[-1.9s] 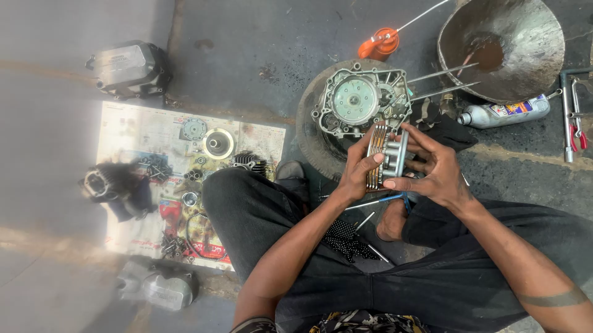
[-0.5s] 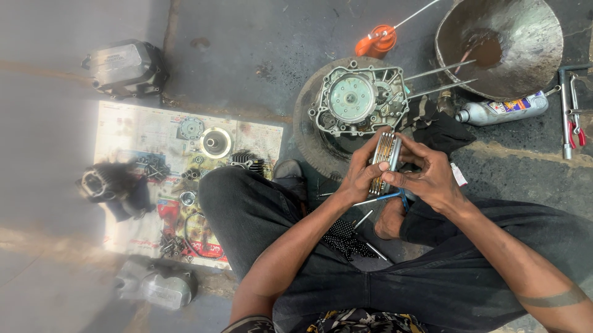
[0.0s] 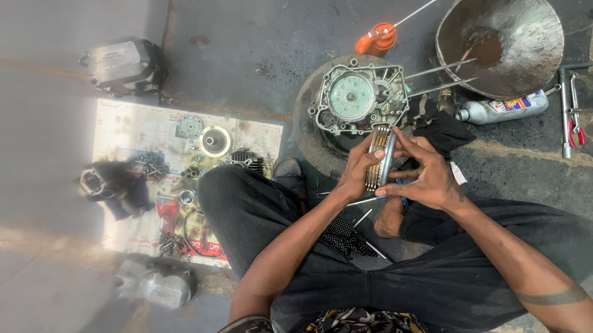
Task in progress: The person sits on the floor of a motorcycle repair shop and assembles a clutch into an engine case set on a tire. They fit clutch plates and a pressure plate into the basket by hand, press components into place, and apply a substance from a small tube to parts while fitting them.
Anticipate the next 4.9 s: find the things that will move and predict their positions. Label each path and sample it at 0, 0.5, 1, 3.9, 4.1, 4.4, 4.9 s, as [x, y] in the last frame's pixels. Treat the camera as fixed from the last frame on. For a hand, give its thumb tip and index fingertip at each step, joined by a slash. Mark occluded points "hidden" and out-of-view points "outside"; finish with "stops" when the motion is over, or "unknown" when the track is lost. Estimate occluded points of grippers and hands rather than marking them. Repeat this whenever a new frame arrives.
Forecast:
round clutch plate assembly: [380, 159] [385, 160] [378, 161] hidden [262, 150] stops
left hand: [381, 154]/[386, 126] [394, 157]/[374, 128] [380, 147]/[384, 136] unknown
right hand: [382, 196]/[391, 129] [387, 192]/[390, 133] [381, 186]/[385, 134] [284, 128]/[289, 124] [286, 144]/[285, 137] [343, 194]/[332, 183] [418, 154]/[400, 140]

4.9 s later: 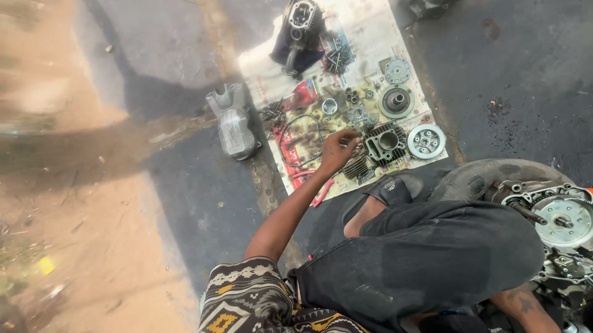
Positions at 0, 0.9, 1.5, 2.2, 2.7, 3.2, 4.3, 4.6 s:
small dark metal nut: hidden hidden hidden [330, 70] [386, 104] [470, 195] [539, 219] [538, 217]
left hand: [360, 140]/[358, 135] [317, 80]/[310, 56] [324, 88]/[328, 69] [330, 70]/[332, 70] [385, 107]/[388, 110] [456, 197]/[458, 192] [367, 197]/[366, 188] [364, 198]/[363, 189]
right hand: [479, 279]/[481, 257] [425, 201]/[425, 193] [420, 204]/[424, 198] [419, 204]/[424, 198] [427, 189]/[434, 179] [471, 203]/[483, 188] [527, 223]/[544, 214] [525, 225]/[546, 213]

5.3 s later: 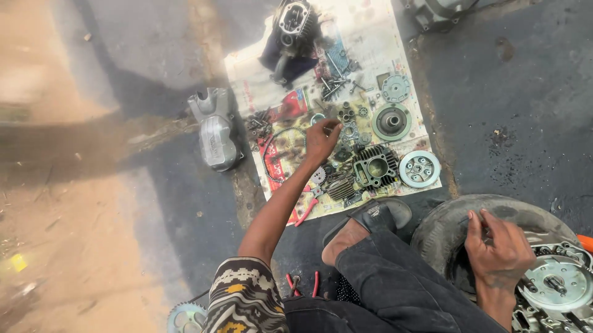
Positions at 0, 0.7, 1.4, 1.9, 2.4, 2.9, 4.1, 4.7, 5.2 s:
left hand: [341, 125]/[340, 122] [316, 100]/[312, 79] [311, 88]/[312, 79] [313, 79]/[312, 73] [311, 73]/[309, 70] [324, 67]/[330, 65] [325, 65]/[322, 67] [333, 61]/[331, 63] [327, 72]/[322, 72]
right hand: [481, 219]/[491, 217] [468, 217]/[478, 218] [453, 224]/[462, 220] [437, 230]/[444, 226] [431, 233]/[438, 228] [426, 232]/[432, 227] [424, 230]/[430, 224] [422, 232]/[429, 226] [417, 228]/[423, 222]

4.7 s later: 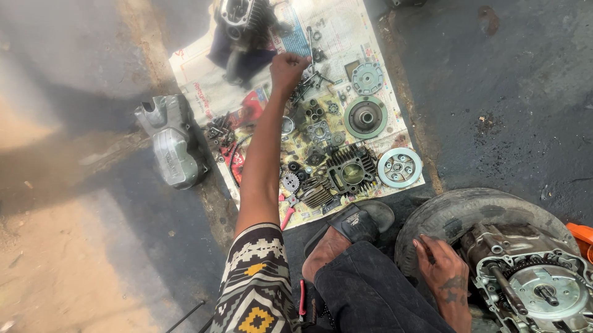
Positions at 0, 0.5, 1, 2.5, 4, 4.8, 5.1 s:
left hand: [308, 61]/[306, 63] [304, 72]/[299, 72] [302, 77]/[299, 75] [591, 316]/[576, 326] [493, 260]/[503, 257] [492, 266]/[512, 261] [536, 284]/[524, 262]
right hand: [415, 244]/[422, 237] [409, 242]/[415, 233] [415, 263]/[423, 255] outside [520, 281]/[521, 271] [509, 289]/[520, 276] [525, 295]/[532, 283]

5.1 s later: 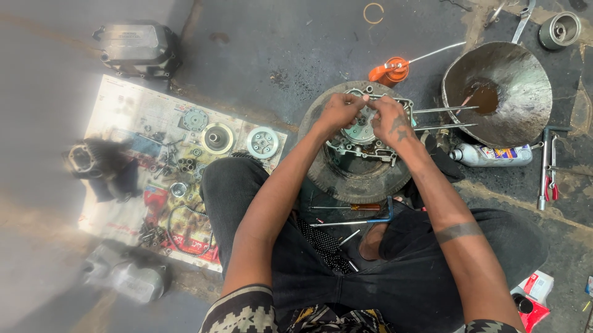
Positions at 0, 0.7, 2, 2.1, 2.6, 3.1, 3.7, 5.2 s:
left hand: [366, 108]/[359, 106] [355, 79]/[367, 90] [341, 112]/[343, 112] [342, 111]/[343, 111] [344, 110]/[343, 113] [345, 111]/[343, 114] [344, 115]/[344, 115] [350, 112]/[347, 116]
right hand: [375, 119]/[370, 110] [364, 119]/[359, 113] [357, 130]/[354, 125] [359, 129]/[354, 123] [355, 126]/[362, 123] [358, 123]/[358, 115] [358, 126]/[357, 116] [364, 122]/[362, 116]

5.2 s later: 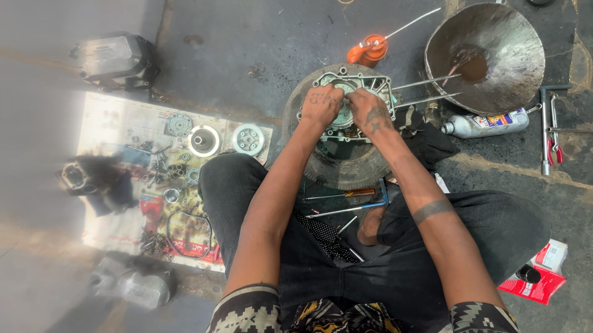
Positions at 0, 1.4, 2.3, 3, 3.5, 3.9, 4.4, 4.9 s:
engine case with flywheel and long studs: [349, 105] [349, 105] [349, 105] [349, 105] [349, 105] [343, 105] [343, 98] [360, 99]
left hand: [335, 96]/[333, 101] [333, 107]/[336, 97] [330, 102]/[336, 96] [330, 105]/[333, 99] [329, 96]/[330, 86] [331, 57]/[331, 65] [320, 78]/[311, 73] [301, 77]/[291, 96]
right hand: [350, 104]/[347, 99] [349, 104]/[348, 103] [344, 107]/[344, 97] [343, 110]/[340, 96] [344, 111]/[344, 92] [346, 89]/[340, 78] [344, 94]/[341, 80] [425, 50]/[437, 60]

